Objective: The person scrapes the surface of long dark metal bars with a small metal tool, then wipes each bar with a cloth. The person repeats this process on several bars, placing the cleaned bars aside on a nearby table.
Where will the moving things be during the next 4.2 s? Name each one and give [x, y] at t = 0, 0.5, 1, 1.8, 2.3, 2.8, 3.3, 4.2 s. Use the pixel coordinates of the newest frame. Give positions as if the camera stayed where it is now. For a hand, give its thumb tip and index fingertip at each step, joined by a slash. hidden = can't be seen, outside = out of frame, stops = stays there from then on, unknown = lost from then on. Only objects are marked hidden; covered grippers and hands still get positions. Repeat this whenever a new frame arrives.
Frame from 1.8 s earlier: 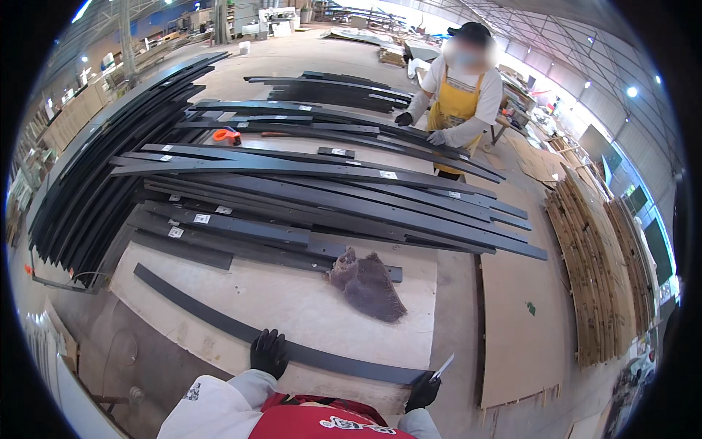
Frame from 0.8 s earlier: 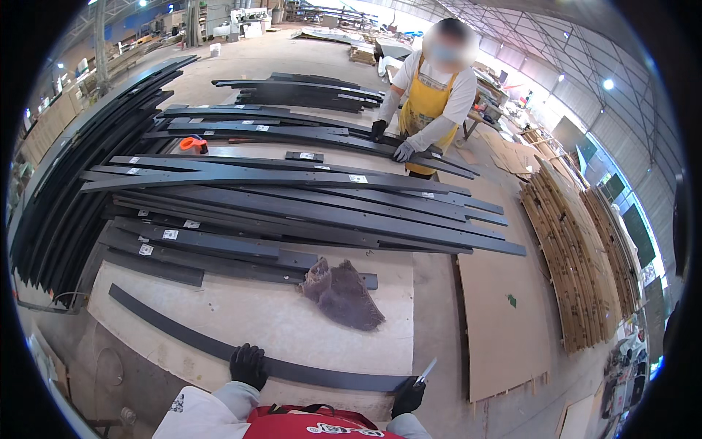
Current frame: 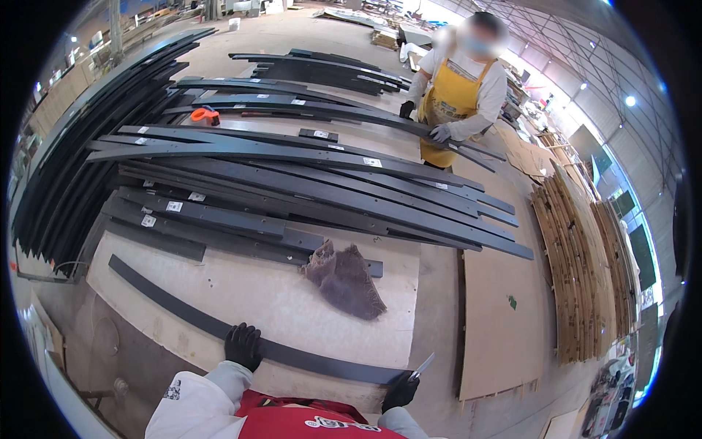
long dark bar: [219, 329] [220, 329] [213, 325] [251, 353] [228, 343] stops
small metal scraper blade: [422, 367] [428, 368] [426, 359] [425, 358] [387, 361] [383, 362] stops
left hand: [258, 346]/[257, 334] [267, 350]/[265, 334] [260, 340]/[259, 329] [386, 400]/[397, 386] [283, 367]/[280, 349] stops
right hand: [411, 372]/[408, 376] [418, 369]/[417, 374] [412, 363]/[412, 369] [418, 369]/[419, 355] [385, 371]/[380, 363] [374, 371]/[374, 368] stops

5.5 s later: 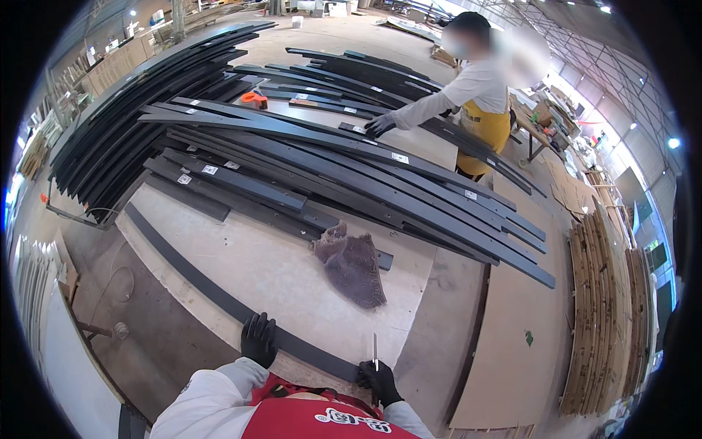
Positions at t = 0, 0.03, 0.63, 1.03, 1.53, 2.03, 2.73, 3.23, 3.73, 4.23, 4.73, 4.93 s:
small metal scraper blade: [375, 356] [376, 355] [375, 355] [374, 355] [372, 355] [372, 356] [372, 351] [387, 354] [380, 350] [360, 372] [364, 372] [354, 369]
left hand: [274, 340]/[272, 321] [274, 339]/[272, 321] [274, 339]/[272, 321] [274, 339]/[271, 321] [275, 340]/[271, 321] [273, 341]/[270, 322] [272, 337]/[270, 318] [353, 389]/[367, 371] [272, 332]/[276, 312] [256, 322]/[252, 305] stops
right hand: [363, 364]/[362, 370] [362, 364]/[362, 370] [363, 363]/[361, 370] [362, 363]/[361, 371] [358, 367]/[360, 371] [358, 367]/[358, 370] [360, 363]/[360, 368] [373, 361]/[370, 364] [382, 368]/[387, 351] [379, 375]/[367, 365] [383, 372]/[368, 365] [378, 366]/[359, 361]

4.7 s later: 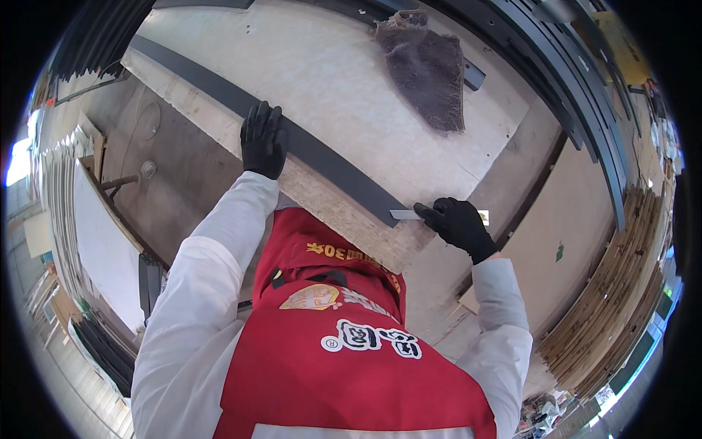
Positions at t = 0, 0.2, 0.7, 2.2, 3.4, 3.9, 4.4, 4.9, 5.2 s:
long dark bar: [244, 104] [241, 104] [245, 104] [238, 90] [251, 103] [264, 116] stops
small metal scraper blade: [408, 215] [397, 207] [332, 153] [221, 76] [410, 213] [421, 212] stops
left hand: [280, 132]/[278, 108] [280, 133]/[278, 108] [280, 134]/[279, 109] [325, 182]/[325, 159] [325, 169]/[335, 146] [315, 164]/[322, 143] stops
right hand: [431, 222]/[416, 207] [427, 212]/[407, 199] [357, 152]/[356, 147] [236, 68]/[229, 67] [412, 235]/[425, 213] [415, 240]/[430, 216] stops

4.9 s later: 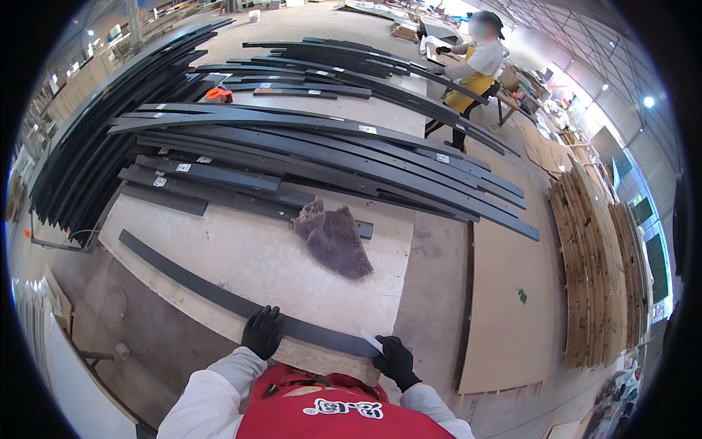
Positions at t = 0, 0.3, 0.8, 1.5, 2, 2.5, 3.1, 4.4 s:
long dark bar: [233, 303] [237, 303] [237, 300] [247, 299] [258, 297] [259, 290] [239, 284] [241, 306]
small metal scraper blade: [373, 341] [371, 343] [363, 339] [254, 298] [228, 289] [182, 263] [162, 251] [265, 280]
left hand: [280, 335]/[281, 316] [282, 335]/[281, 316] [284, 337]/[282, 317] [267, 335]/[264, 318] [268, 329]/[264, 318] [281, 333]/[275, 314] [201, 291]/[200, 280] [248, 295]/[241, 271]
right hand: [376, 361]/[379, 339] [377, 361]/[378, 338] [370, 351]/[369, 330] [275, 297]/[260, 289] [243, 283]/[231, 281] [195, 256]/[187, 255] [172, 243]/[164, 243] [268, 294]/[264, 291]

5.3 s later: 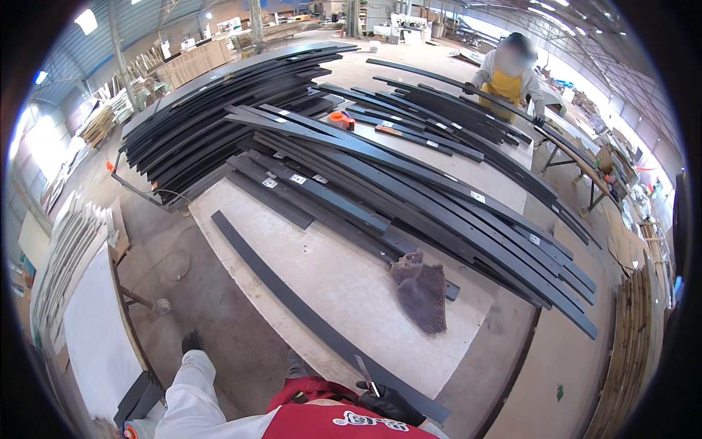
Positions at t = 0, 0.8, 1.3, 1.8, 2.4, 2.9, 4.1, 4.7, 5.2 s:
long dark bar: [305, 315] [305, 315] [305, 315] [305, 315] [305, 315] [324, 331] [368, 318] [305, 188] [264, 179]
small metal scraper blade: [367, 376] [382, 381] [378, 379] [373, 379] [382, 376] [385, 376] [467, 360] [413, 360] [416, 363]
left hand: [212, 331]/[206, 330] [242, 342]/[240, 328] [257, 340]/[256, 336] [257, 334]/[256, 324] [309, 336]/[308, 318] [329, 347]/[336, 321] [345, 316]/[348, 301] [319, 181]/[318, 172] [239, 124]/[254, 138]
right hand: [369, 397]/[364, 388] [375, 395]/[376, 389] [374, 398]/[381, 387] [371, 400]/[381, 388] [380, 397]/[392, 376] [387, 394]/[399, 378] [478, 372]/[486, 361] [397, 373]/[402, 361] [404, 377]/[411, 364]

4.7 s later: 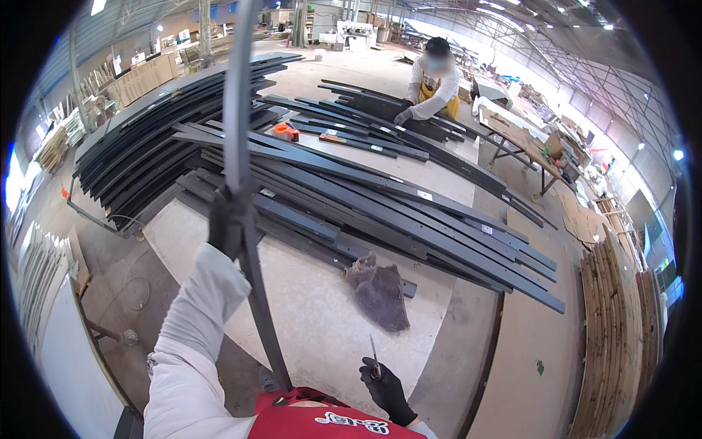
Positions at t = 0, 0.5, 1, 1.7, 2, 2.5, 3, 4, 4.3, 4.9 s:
long dark bar: [239, 203] [197, 197] [246, 292] [258, 319] [255, 316] [254, 318] [247, 310] [254, 314] [264, 320] [259, 321]
small metal scraper blade: [375, 359] [379, 361] [424, 382] [423, 386] [418, 382] [410, 371] [411, 371] [420, 370] [420, 373] [382, 387]
left hand: [249, 195]/[248, 186] [167, 144]/[183, 158] [212, 239]/[221, 252] [227, 289]/[229, 294] [257, 314]/[262, 319] [311, 355]/[316, 360] [316, 369]/[319, 365] [310, 377]/[308, 361] [369, 414]/[381, 397] [282, 338]/[282, 322]
right hand: [363, 374]/[364, 362] [371, 376]/[374, 363] [409, 384]/[410, 373] [409, 383]/[407, 380] [405, 377]/[400, 383] [392, 379]/[387, 381] [395, 379]/[391, 385] [408, 386]/[410, 378] [408, 384]/[414, 373] [401, 389]/[387, 381]

